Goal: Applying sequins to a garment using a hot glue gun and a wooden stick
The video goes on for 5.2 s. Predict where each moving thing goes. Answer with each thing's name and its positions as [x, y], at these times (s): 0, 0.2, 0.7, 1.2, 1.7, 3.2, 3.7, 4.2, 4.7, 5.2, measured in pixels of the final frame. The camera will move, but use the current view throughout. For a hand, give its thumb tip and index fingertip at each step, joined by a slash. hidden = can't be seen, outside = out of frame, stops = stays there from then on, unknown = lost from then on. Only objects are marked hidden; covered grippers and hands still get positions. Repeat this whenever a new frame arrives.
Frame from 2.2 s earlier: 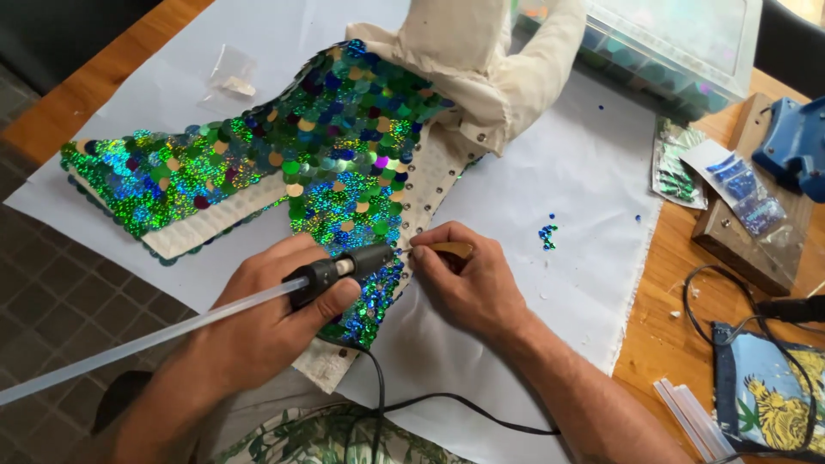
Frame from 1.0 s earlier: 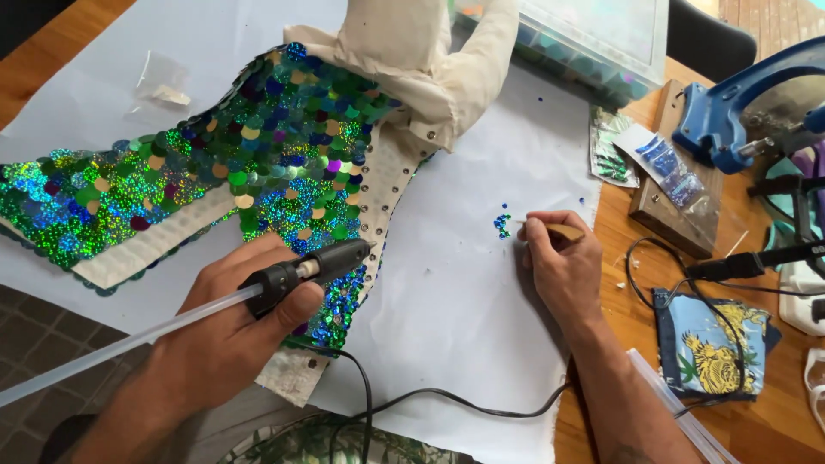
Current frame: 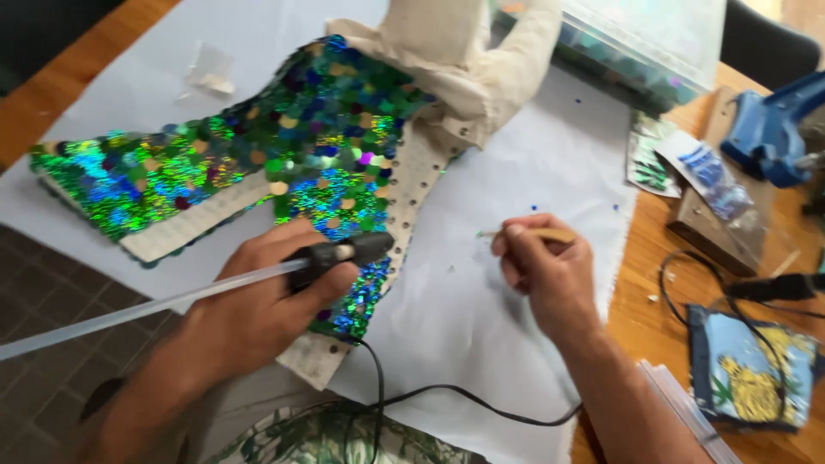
black hot glue gun: [338, 256] [342, 259] [354, 255] [352, 258] [333, 262] [335, 259] [337, 255] [335, 260] [331, 258] [318, 265]
pointed wooden stick: [539, 235] [470, 245] [449, 249] [443, 249] [433, 251] [574, 245] [586, 240] [501, 249] [433, 249] [439, 247]
small green sequin: [481, 235] [417, 255] [402, 254] [396, 253] hidden hidden hidden hidden hidden hidden
small green sequin: hidden hidden hidden hidden hidden [530, 241] [533, 240] [445, 259] [388, 255] hidden
left hand: [353, 271]/[323, 292] [364, 274]/[327, 282] [377, 264]/[330, 273] [374, 269]/[328, 275] [354, 274]/[319, 286] [349, 270]/[312, 294] [350, 268]/[314, 293] [349, 266]/[314, 290] [346, 267]/[317, 289] [331, 276]/[297, 303]
right hand: [512, 228]/[511, 233] [442, 245]/[441, 250] [419, 247]/[415, 254] [414, 251]/[409, 255] [402, 253]/[397, 256] [550, 237]/[547, 240] [556, 235]/[554, 238] [472, 247]/[472, 252] [403, 249]/[400, 257] [406, 247]/[402, 252]

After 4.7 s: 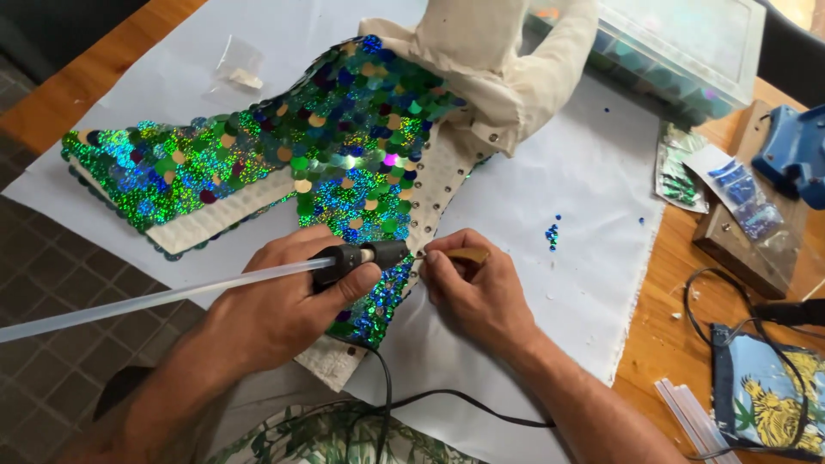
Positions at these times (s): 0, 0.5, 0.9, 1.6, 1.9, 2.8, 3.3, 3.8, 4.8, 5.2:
black hot glue gun: [358, 259] [348, 266] [333, 277] outside [63, 463] [104, 436] [58, 457] outside outside [112, 440]
pointed wooden stick: [459, 254] [465, 252] [452, 262] [464, 251] [455, 256] [462, 250] [675, 218] outside [553, 274] [637, 216]
left hand: [375, 269]/[343, 288] [363, 278]/[324, 303] [340, 289]/[307, 318] outside/[106, 463] outside outside outside/[158, 451] outside outside outside/[207, 413]
right hand: [429, 252]/[425, 260] [432, 250]/[427, 255] [422, 264]/[412, 262] [437, 257]/[434, 249] [427, 260]/[422, 255] [431, 256]/[428, 253] [712, 198]/[658, 220] [795, 230]/[755, 235] [521, 257]/[506, 252] [624, 208]/[607, 197]

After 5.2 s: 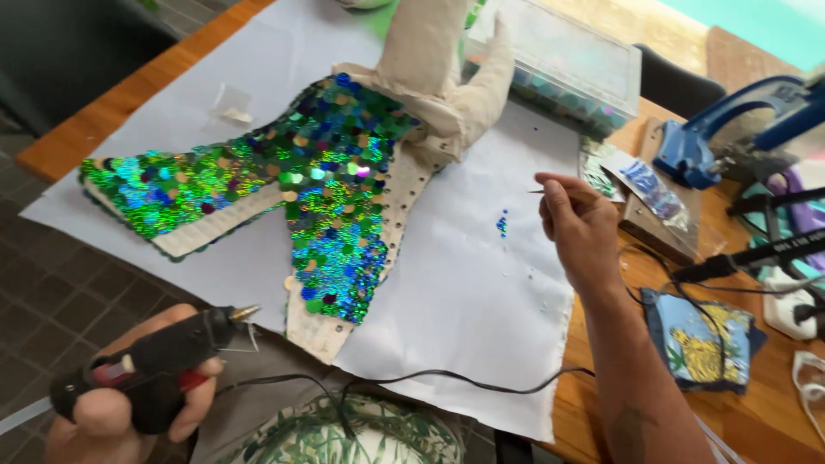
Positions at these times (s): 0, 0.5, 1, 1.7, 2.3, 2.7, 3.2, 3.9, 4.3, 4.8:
black hot glue gun: [152, 363] [167, 341] [197, 318] [329, 217] [355, 216] [362, 218] [348, 223] [337, 219] [326, 231] [333, 233]
pointed wooden stick: [557, 193] [539, 203] [531, 206] [456, 204] [444, 213] [442, 214] [419, 226] [437, 218] [557, 217] [539, 216]
left hand: [111, 382]/[220, 364] [158, 350]/[225, 351] [187, 333]/[240, 328] [345, 219]/[296, 254] [379, 212]/[331, 250] [382, 218]/[335, 253] [367, 223]/[321, 264] [352, 218]/[322, 255] [333, 234]/[314, 270] [341, 238]/[318, 275]
right hand: [546, 187]/[534, 183] [527, 199]/[529, 204] [520, 204]/[522, 206] [439, 203]/[438, 213] [427, 213]/[422, 219] [426, 213]/[422, 218] [406, 230]/[402, 226] [423, 219]/[417, 217] [541, 213]/[540, 220] [525, 214]/[523, 221]

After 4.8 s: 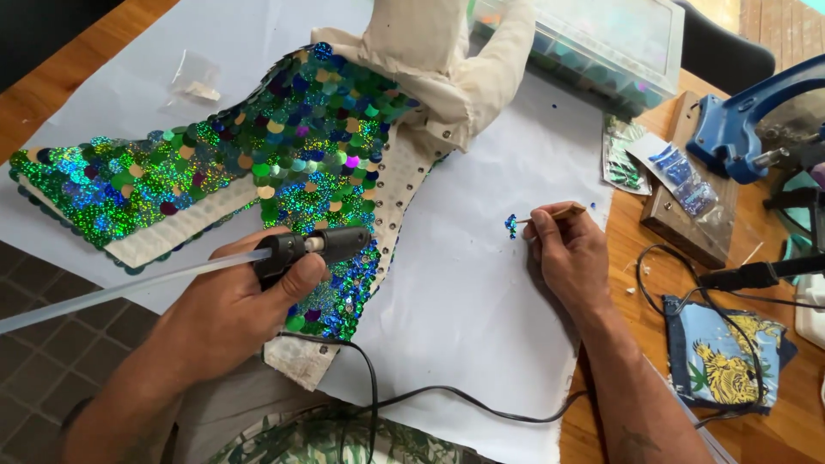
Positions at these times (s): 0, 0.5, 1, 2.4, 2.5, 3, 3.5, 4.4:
black hot glue gun: [309, 247] [315, 242] [333, 250] [330, 251] [330, 251] [337, 252] [342, 244] [334, 248]
pointed wooden stick: [554, 215] [566, 208] [473, 215] [479, 212] [478, 214] [483, 213] [465, 221] [423, 233]
small green sequin: hidden [513, 215] [439, 223] [442, 229] [443, 228] [436, 231] [421, 239] [387, 241]
left hand: [318, 256]/[293, 295] [323, 252]/[299, 283] [351, 252]/[332, 278] [345, 254]/[320, 293] [345, 254]/[319, 293] [354, 255]/[326, 282] [362, 247]/[316, 280] [352, 255]/[322, 281]
right hand: [538, 212]/[535, 220] [541, 202]/[541, 211] [463, 213]/[460, 219] [462, 214]/[456, 223] [460, 217]/[454, 224] [462, 211]/[455, 222] [447, 220]/[440, 233] [408, 234]/[398, 236]

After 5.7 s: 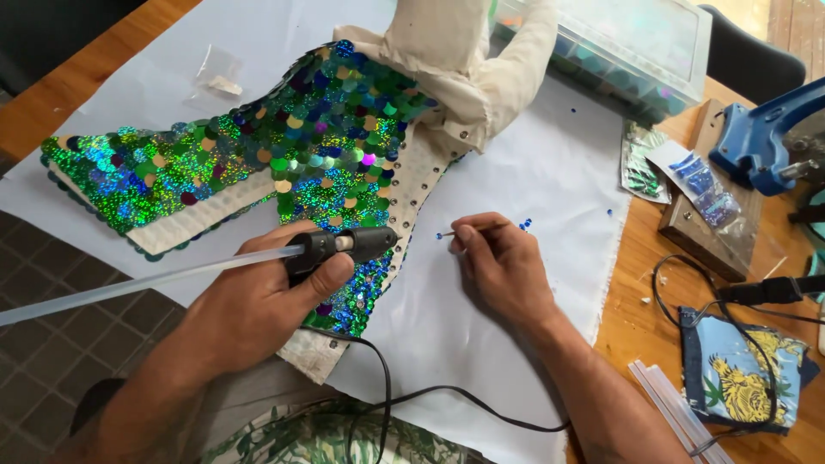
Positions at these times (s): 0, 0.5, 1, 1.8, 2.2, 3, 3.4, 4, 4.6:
black hot glue gun: [339, 246] [340, 247] [356, 244] [356, 248] [342, 246] [315, 271] [87, 386] [193, 321] [247, 295]
pointed wooden stick: [474, 229] [471, 220] [449, 230] [442, 234] [428, 241] [588, 220] [661, 229] [567, 233] [572, 234]
small blue sequin: [440, 236] [435, 238] [404, 248] [402, 247] hidden hidden hidden hidden hidden
left hand: [347, 258]/[328, 276] [352, 252]/[329, 279] [373, 246]/[347, 264] [373, 256]/[349, 274] [352, 252]/[323, 280] [322, 289]/[303, 304] outside/[129, 446] [168, 338]/[255, 320] [248, 306]/[248, 321]
right hand: [466, 227]/[457, 233] [456, 221]/[449, 233] [428, 229]/[421, 240] [424, 234]/[415, 241] [412, 244]/[399, 241] [575, 248]/[581, 252] [627, 216]/[625, 216] [544, 230]/[539, 229] [548, 225]/[540, 225]

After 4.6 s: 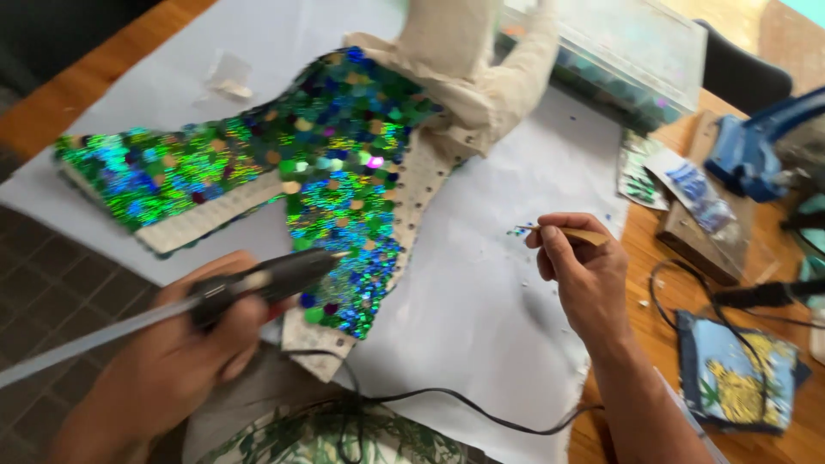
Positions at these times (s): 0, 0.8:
black hot glue gun: [258, 286] [314, 264]
pointed wooden stick: [572, 233] [562, 207]
left hand: [259, 296]/[258, 312] [322, 276]/[297, 304]
right hand: [549, 224]/[541, 225] [551, 203]/[537, 216]

